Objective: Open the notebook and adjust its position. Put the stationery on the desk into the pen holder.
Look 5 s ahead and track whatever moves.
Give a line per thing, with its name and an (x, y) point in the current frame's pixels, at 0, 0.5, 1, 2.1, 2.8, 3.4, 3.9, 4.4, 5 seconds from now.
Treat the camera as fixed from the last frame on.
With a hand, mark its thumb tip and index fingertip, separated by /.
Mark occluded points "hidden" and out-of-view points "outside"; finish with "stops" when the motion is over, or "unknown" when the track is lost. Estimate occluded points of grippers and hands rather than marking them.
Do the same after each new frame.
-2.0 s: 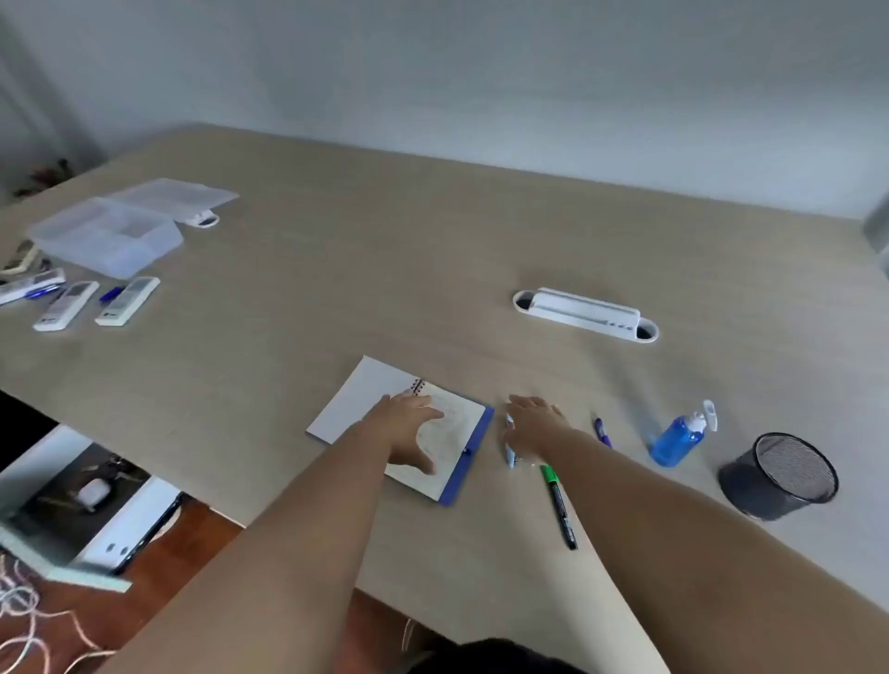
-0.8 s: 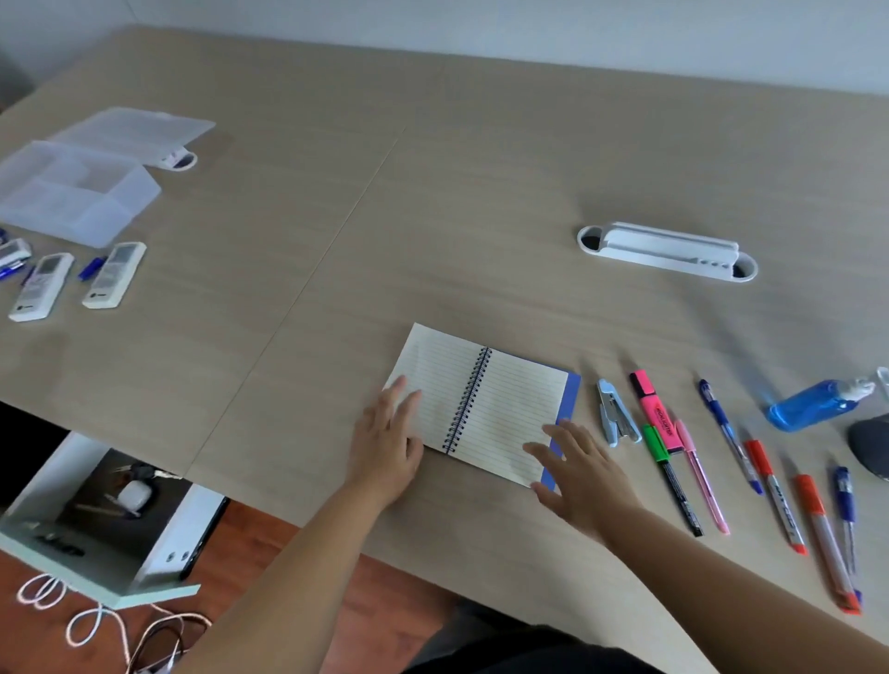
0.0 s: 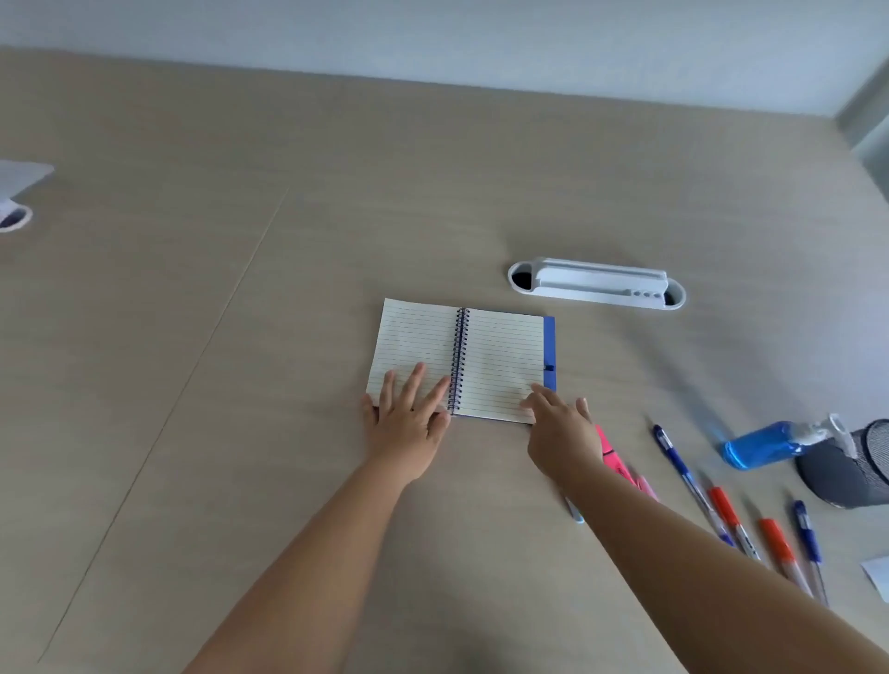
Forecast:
spiral notebook with blue cover: (461, 361) (475, 337) stops
light blue stapler: (576, 485) (576, 485) (581, 490) outside (875, 475) stops
pink highlighter: (611, 456) (611, 456) (611, 456) outside outside stops
blue ballpoint pen: (811, 549) (811, 549) (811, 549) (811, 549) (811, 549) outside outside stops
orange-capped marker: (786, 556) (786, 556) (786, 556) (786, 556) (786, 556) (779, 595) outside outside outside
red-capped marker: (735, 524) (735, 524) (735, 524) (735, 524) (735, 524) (735, 524) (735, 524) (735, 524) outside
blue ballpoint pen: (692, 484) (692, 484) (692, 484) (692, 484) (692, 484) (692, 484) (692, 484) (692, 484) (711, 493)
left hand: (444, 408)/(446, 374) (461, 380)/(460, 348) (553, 487)/(582, 452) outside (834, 521)/(825, 494) (807, 543)/(767, 509) outside outside (724, 503)/(709, 485)
right hand: (553, 428)/(524, 398) (554, 395)/(535, 370) (625, 474)/(625, 454) outside outside outside outside (888, 571)/(873, 544) outside

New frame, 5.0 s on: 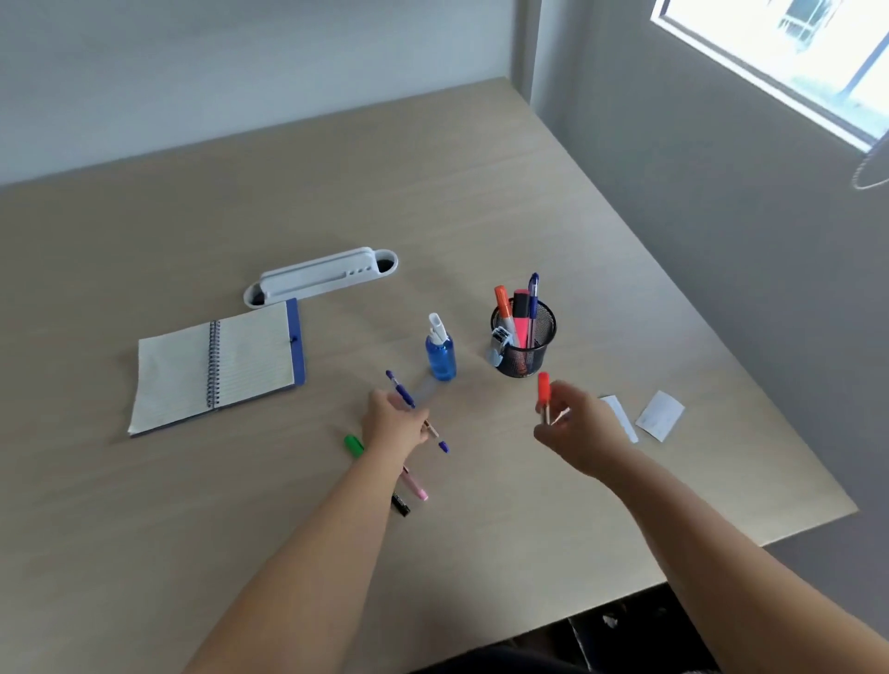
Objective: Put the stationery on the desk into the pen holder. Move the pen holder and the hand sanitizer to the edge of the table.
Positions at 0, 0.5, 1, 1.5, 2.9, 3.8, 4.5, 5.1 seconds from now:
light blue stapler: (499, 345) (499, 345) (499, 345) (499, 345) (482, 359) (294, 323) (286, 298) (286, 298)
pink highlighter: (521, 322) (521, 322) (521, 322) (521, 322) (507, 340) (319, 306) (314, 286) (314, 286)
blue ballpoint pen: (532, 308) (532, 308) (532, 308) (532, 308) (525, 308) (325, 284) (320, 263) (320, 263)
orange-capped marker: (507, 317) (507, 317) (507, 317) (507, 317) (497, 323) (305, 294) (299, 275) (299, 275)
red-capped marker: (545, 402) (550, 315) (539, 320) (539, 320) (535, 335) (350, 298) (338, 279) (338, 279)
blue ballpoint pen: (417, 410) (517, 279) (534, 303) (534, 303) (542, 315) (348, 283) (337, 266) (337, 266)
black marker with green cap: (378, 475) (378, 475) (378, 475) (360, 428) (518, 342) (330, 318) (324, 296) (324, 296)
pink pen: (413, 482) (413, 482) (413, 482) (423, 442) (537, 349) (348, 313) (334, 296) (334, 296)
black mesh pen holder: (522, 339) (522, 339) (522, 339) (522, 339) (512, 360) (333, 325) (327, 309) (327, 309)
blue hand sanitizer pump bottle: (440, 353) (440, 353) (440, 353) (440, 353) (440, 353) (440, 353) (440, 353) (415, 311)
left hand: (422, 414)/(406, 405) (530, 294)/(518, 294) (386, 429)/(376, 433) (366, 412)/(342, 367) (355, 488)/(328, 450) (331, 445)/(303, 405) stops
right hand: (541, 431)/(540, 417) (551, 318)/(566, 299) (509, 403)/(501, 396) (450, 460)/(447, 451) (494, 386)/(513, 341) (308, 343)/(343, 302) (386, 403)/(399, 379) (400, 332)/(419, 318)

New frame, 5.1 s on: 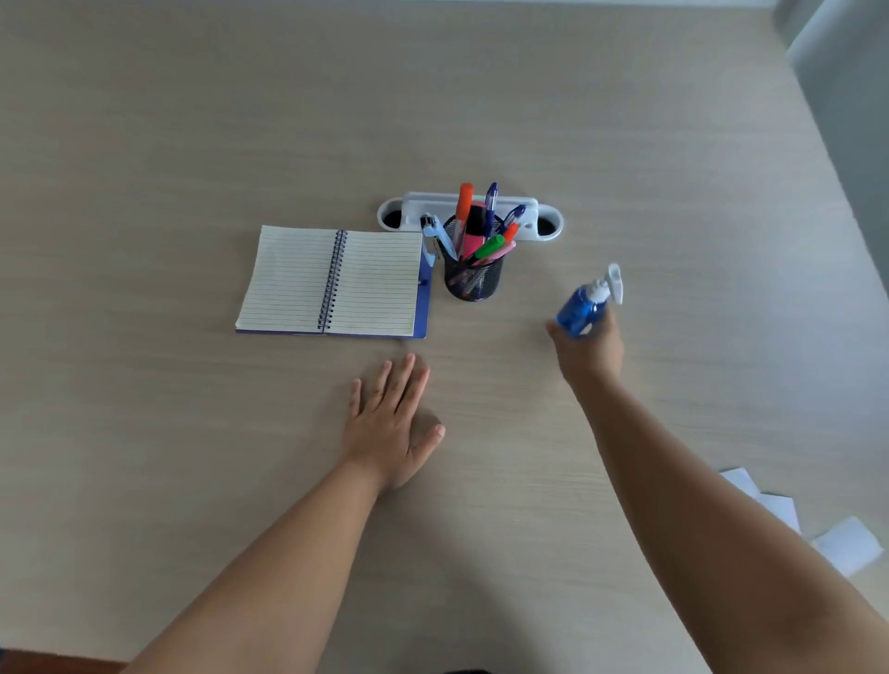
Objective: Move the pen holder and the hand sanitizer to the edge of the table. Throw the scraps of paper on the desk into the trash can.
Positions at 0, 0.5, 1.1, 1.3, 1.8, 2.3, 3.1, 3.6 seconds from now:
blue hand sanitizer pump bottle: (583, 307) (538, 247) stops
white paper scrap: (739, 482) (739, 482) (739, 482) (739, 482) (739, 482) (734, 484) (755, 474) outside
white paper scrap: (781, 511) (781, 511) (781, 511) (781, 511) (781, 511) (781, 511) (770, 593) outside
white paper scrap: (847, 546) (847, 546) (847, 546) (847, 546) (841, 541) (812, 549) (781, 558) outside
left hand: (439, 422)/(421, 363) (438, 424)/(419, 364) (453, 436)/(452, 392) (577, 502)/(586, 465) (729, 514)/(774, 469) (722, 500)/(769, 483) (744, 482)/(766, 478) outside
right hand: (551, 323)/(577, 313) (514, 267)/(536, 256) (638, 390)/(633, 368) (807, 502)/(798, 474) (822, 554)/(877, 511) (807, 583)/(813, 495) (757, 583)/(800, 568) outside

